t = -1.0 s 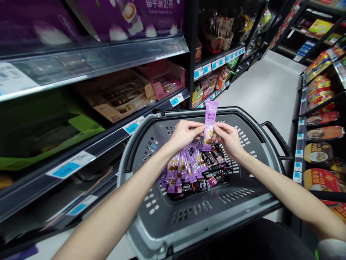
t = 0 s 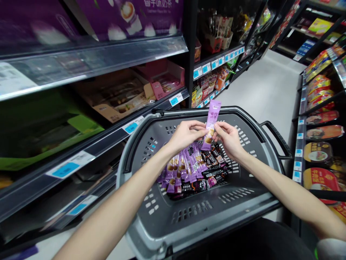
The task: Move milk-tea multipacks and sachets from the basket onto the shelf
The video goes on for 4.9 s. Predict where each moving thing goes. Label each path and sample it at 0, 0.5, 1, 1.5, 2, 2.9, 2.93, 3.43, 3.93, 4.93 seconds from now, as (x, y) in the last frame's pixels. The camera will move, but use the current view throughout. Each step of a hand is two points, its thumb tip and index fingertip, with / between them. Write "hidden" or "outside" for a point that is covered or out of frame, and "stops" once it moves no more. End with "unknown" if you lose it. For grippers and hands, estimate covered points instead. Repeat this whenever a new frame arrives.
purple milk-tea sachet: (211, 125) (212, 121) (215, 117) (218, 116) (215, 120) (214, 120) (214, 120) (214, 120) (226, 135) (252, 127)
left hand: (211, 134)/(208, 129) (207, 142)/(205, 134) (210, 141)/(201, 132) (213, 135)/(208, 131) (213, 139)/(205, 144) (214, 142)/(203, 144) (213, 142)/(202, 144) (212, 139)/(205, 144) (211, 144)/(213, 142) (243, 140)/(248, 131)
right hand: (214, 125)/(213, 126) (214, 126)/(213, 123) (210, 131)/(210, 123) (211, 131)/(215, 122) (213, 127)/(213, 133) (212, 128)/(211, 134) (212, 128)/(211, 134) (211, 127)/(211, 133) (213, 137)/(216, 138) (246, 125)/(244, 131)

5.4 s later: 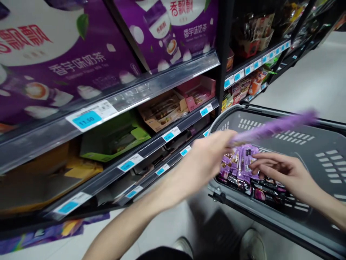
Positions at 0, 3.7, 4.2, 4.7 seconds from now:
purple milk-tea sachet: hidden hidden (268, 145) (273, 134)
left hand: (226, 150)/(239, 143) (206, 128)/(209, 123) (251, 147)/(262, 141) (248, 132)/(257, 133)
right hand: (261, 167)/(253, 159) (245, 179)/(249, 179) (271, 141)/(273, 145) (292, 140)/(294, 140)

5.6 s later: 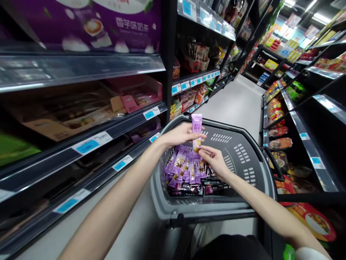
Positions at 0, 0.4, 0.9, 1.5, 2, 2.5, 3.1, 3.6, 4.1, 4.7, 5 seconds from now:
purple milk-tea sachet: (197, 133) (196, 135) (204, 136) (201, 137) (200, 138) (200, 136) (199, 136) (200, 137) (202, 137) (199, 149) (200, 156)
left hand: (205, 136)/(206, 132) (203, 126)/(202, 129) (205, 135)/(203, 129) (205, 133)/(202, 130) (202, 127)/(199, 125) (202, 126)/(198, 125) (202, 125)/(198, 124) (201, 123)/(197, 122) (202, 122)/(204, 125) (207, 135)/(202, 138) (210, 142)/(207, 147)
right hand: (198, 153)/(198, 148) (197, 155)/(199, 151) (200, 151)/(198, 148) (200, 150)/(196, 150) (199, 151)/(196, 150) (195, 158)/(197, 149) (196, 158)/(198, 149) (203, 147)/(196, 153) (200, 151)/(201, 151) (192, 162)/(191, 161) (192, 163)/(194, 166)

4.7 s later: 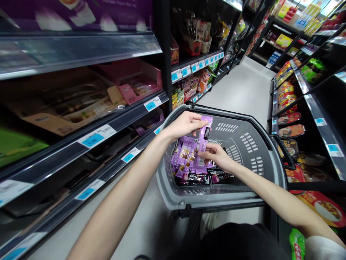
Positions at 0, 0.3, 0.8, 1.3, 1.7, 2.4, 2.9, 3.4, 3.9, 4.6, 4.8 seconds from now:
purple milk-tea sachet: (204, 139) (205, 146) (225, 128) (225, 128) (224, 128) (224, 128) (222, 131) (221, 131) (227, 132) (200, 112) (148, 96)
left hand: (212, 124)/(206, 127) (215, 130)/(212, 136) (211, 129)/(211, 123) (212, 130)/(212, 123) (211, 129)/(212, 123) (211, 129)/(210, 127) (209, 132)/(209, 124) (208, 133)/(208, 125) (207, 131)/(212, 126) (184, 113)/(193, 113) (134, 104)/(135, 97)
right hand: (197, 153)/(196, 152) (197, 154)/(200, 157) (218, 129)/(214, 130) (219, 129)/(215, 134) (219, 128)/(216, 135) (221, 128)/(220, 128) (224, 127)/(223, 124) (225, 126)/(222, 124) (221, 128)/(221, 126) (218, 130)/(218, 125) (214, 133)/(214, 127)

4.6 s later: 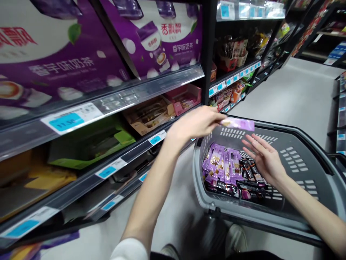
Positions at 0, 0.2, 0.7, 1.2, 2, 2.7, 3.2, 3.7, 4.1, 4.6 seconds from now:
purple milk-tea sachet: (234, 123) (192, 111) (185, 138) (190, 129) hidden hidden hidden hidden hidden hidden
purple milk-tea sachet: hidden hidden hidden hidden hidden hidden hidden (224, 149) (238, 128) (231, 122)
left hand: (220, 124)/(227, 124) (183, 117)/(183, 112) (183, 139)/(179, 136) (183, 135)/(184, 130) (186, 134)/(185, 133) (199, 130)/(200, 131) (230, 147)/(233, 150) (228, 134)/(231, 137) (233, 122)/(230, 116) (233, 121)/(233, 119)
right hand: (252, 141)/(252, 136) (247, 144)/(247, 138) (248, 146)/(245, 140) (244, 149)/(241, 147) (243, 150)/(239, 151) (226, 173)/(222, 165) (213, 169)/(210, 165) (222, 149)/(222, 151) (243, 143)/(245, 143) (231, 146)/(245, 144)

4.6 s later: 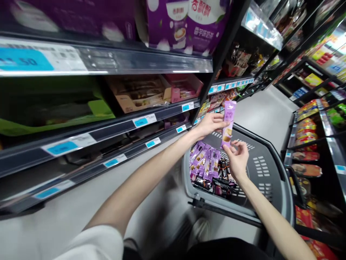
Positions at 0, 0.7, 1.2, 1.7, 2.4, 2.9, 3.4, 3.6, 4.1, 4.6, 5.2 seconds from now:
purple milk-tea sachet: (228, 124) (226, 129) (225, 129) (225, 130) (228, 130) (229, 131) (229, 131) (229, 131) (229, 131) (229, 132) (227, 146)
left hand: (232, 124)/(230, 122) (231, 119)/(230, 124) (230, 119)/(228, 122) (230, 121)/(226, 122) (226, 135)/(229, 120) (229, 136)/(229, 125) (227, 132)/(230, 125) (228, 132)/(230, 125) (228, 132)/(230, 125) (227, 132)/(229, 127) (232, 143)/(228, 147)
right hand: (224, 146)/(234, 147) (220, 151)/(223, 147) (223, 148)/(222, 147) (224, 147)/(223, 147) (228, 147)/(228, 148) (227, 146)/(229, 146) (228, 145)/(229, 146) (228, 145)/(228, 145) (228, 145)/(228, 145) (229, 145)/(227, 145) (235, 144)/(236, 144)

